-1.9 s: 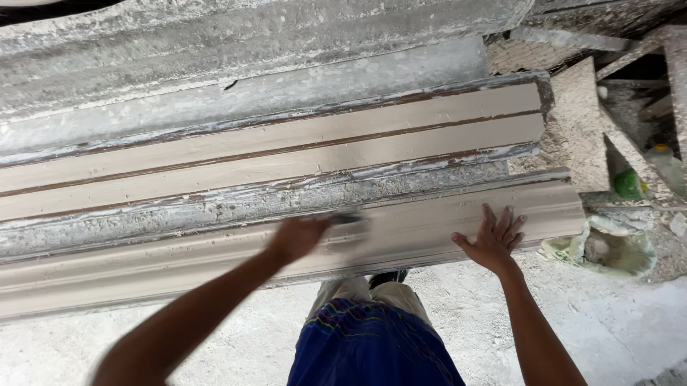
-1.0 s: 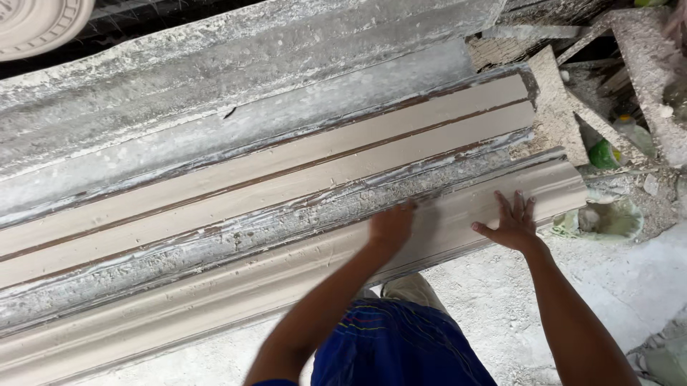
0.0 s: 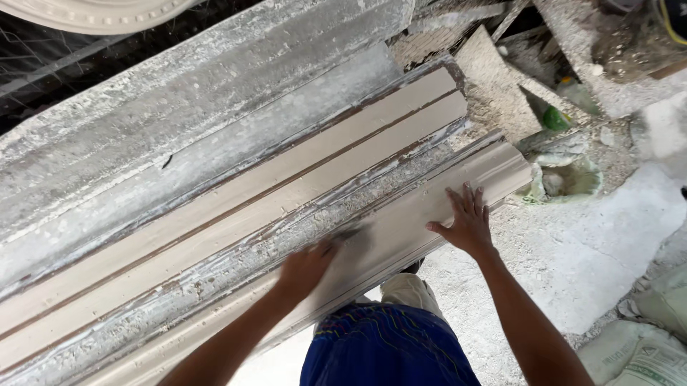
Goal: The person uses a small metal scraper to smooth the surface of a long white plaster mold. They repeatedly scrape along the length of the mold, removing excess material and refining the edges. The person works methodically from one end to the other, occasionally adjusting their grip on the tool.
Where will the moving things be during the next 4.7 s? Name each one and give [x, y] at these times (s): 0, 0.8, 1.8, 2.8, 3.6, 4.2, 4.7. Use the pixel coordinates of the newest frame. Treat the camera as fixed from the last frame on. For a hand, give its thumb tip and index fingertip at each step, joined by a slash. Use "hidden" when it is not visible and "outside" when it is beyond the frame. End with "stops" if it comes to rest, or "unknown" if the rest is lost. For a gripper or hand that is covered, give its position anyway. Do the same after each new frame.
small metal scraper with purple handle: [342, 236] [377, 215] [435, 175] [436, 182] [477, 144] [483, 141] [462, 155]
left hand: [319, 259]/[335, 242] [368, 228]/[380, 211] [430, 194]/[434, 181] [427, 199]/[434, 182] [468, 155]/[465, 149] [473, 146]/[466, 162] [447, 173]/[449, 164]
right hand: [428, 229]/[450, 191] [521, 144]/[520, 147] [520, 140]/[512, 154] [521, 143]/[512, 158] [520, 146]/[511, 161] stops

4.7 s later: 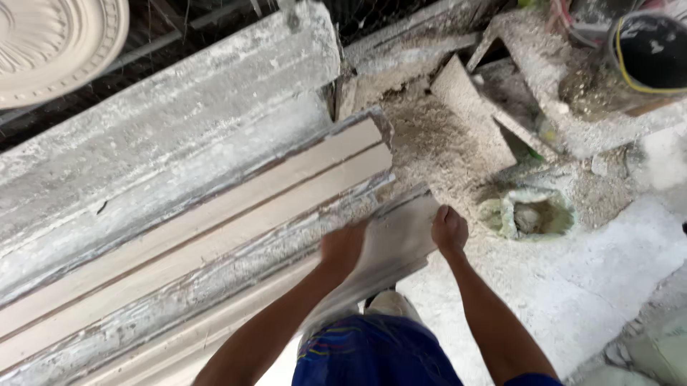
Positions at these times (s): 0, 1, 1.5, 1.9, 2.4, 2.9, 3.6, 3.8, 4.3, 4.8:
small metal scraper with purple handle: [370, 218] [353, 224] [358, 217] [380, 201] [399, 190] [388, 201] [426, 180] [396, 187] [313, 232] outside
left hand: [353, 238]/[358, 226] [348, 234]/[349, 222] [351, 227]/[352, 215] [365, 214]/[370, 204] [386, 201]/[389, 194] [385, 213]/[391, 194] [411, 196]/[412, 185] [382, 211]/[383, 201] [308, 252]/[301, 240] outside
right hand: [444, 205]/[437, 216] [443, 201]/[437, 211] [447, 199]/[440, 213] [446, 197]/[439, 210] [445, 196]/[440, 209] [442, 195]/[437, 204] [439, 200]/[436, 208] [441, 197]/[436, 204] [449, 176]/[445, 187] [359, 234]/[359, 223]

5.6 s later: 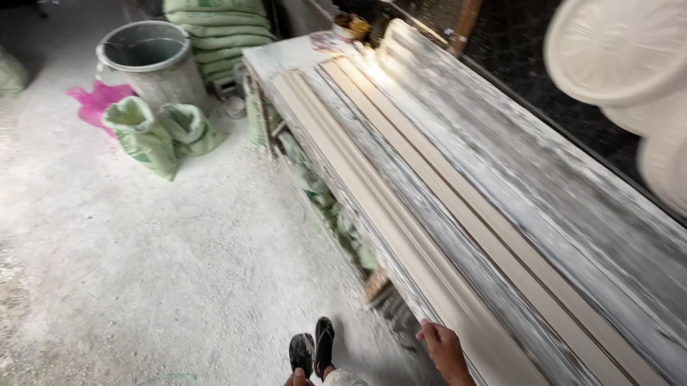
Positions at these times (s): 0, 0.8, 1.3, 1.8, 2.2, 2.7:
small metal scraper with purple handle: [301, 360] [257, 144] [281, 66] [297, 64] [292, 57] [280, 48]
left hand: [295, 352]/[301, 361] [261, 155]/[263, 165] [270, 58]/[270, 63] [287, 68]/[291, 63] [289, 64]/[289, 63] [276, 53]/[278, 54]
right hand: [423, 323]/[421, 339] [247, 139]/[256, 133] [280, 68]/[286, 67] [291, 55]/[296, 55] [287, 47]/[291, 47] [277, 41]/[281, 42]

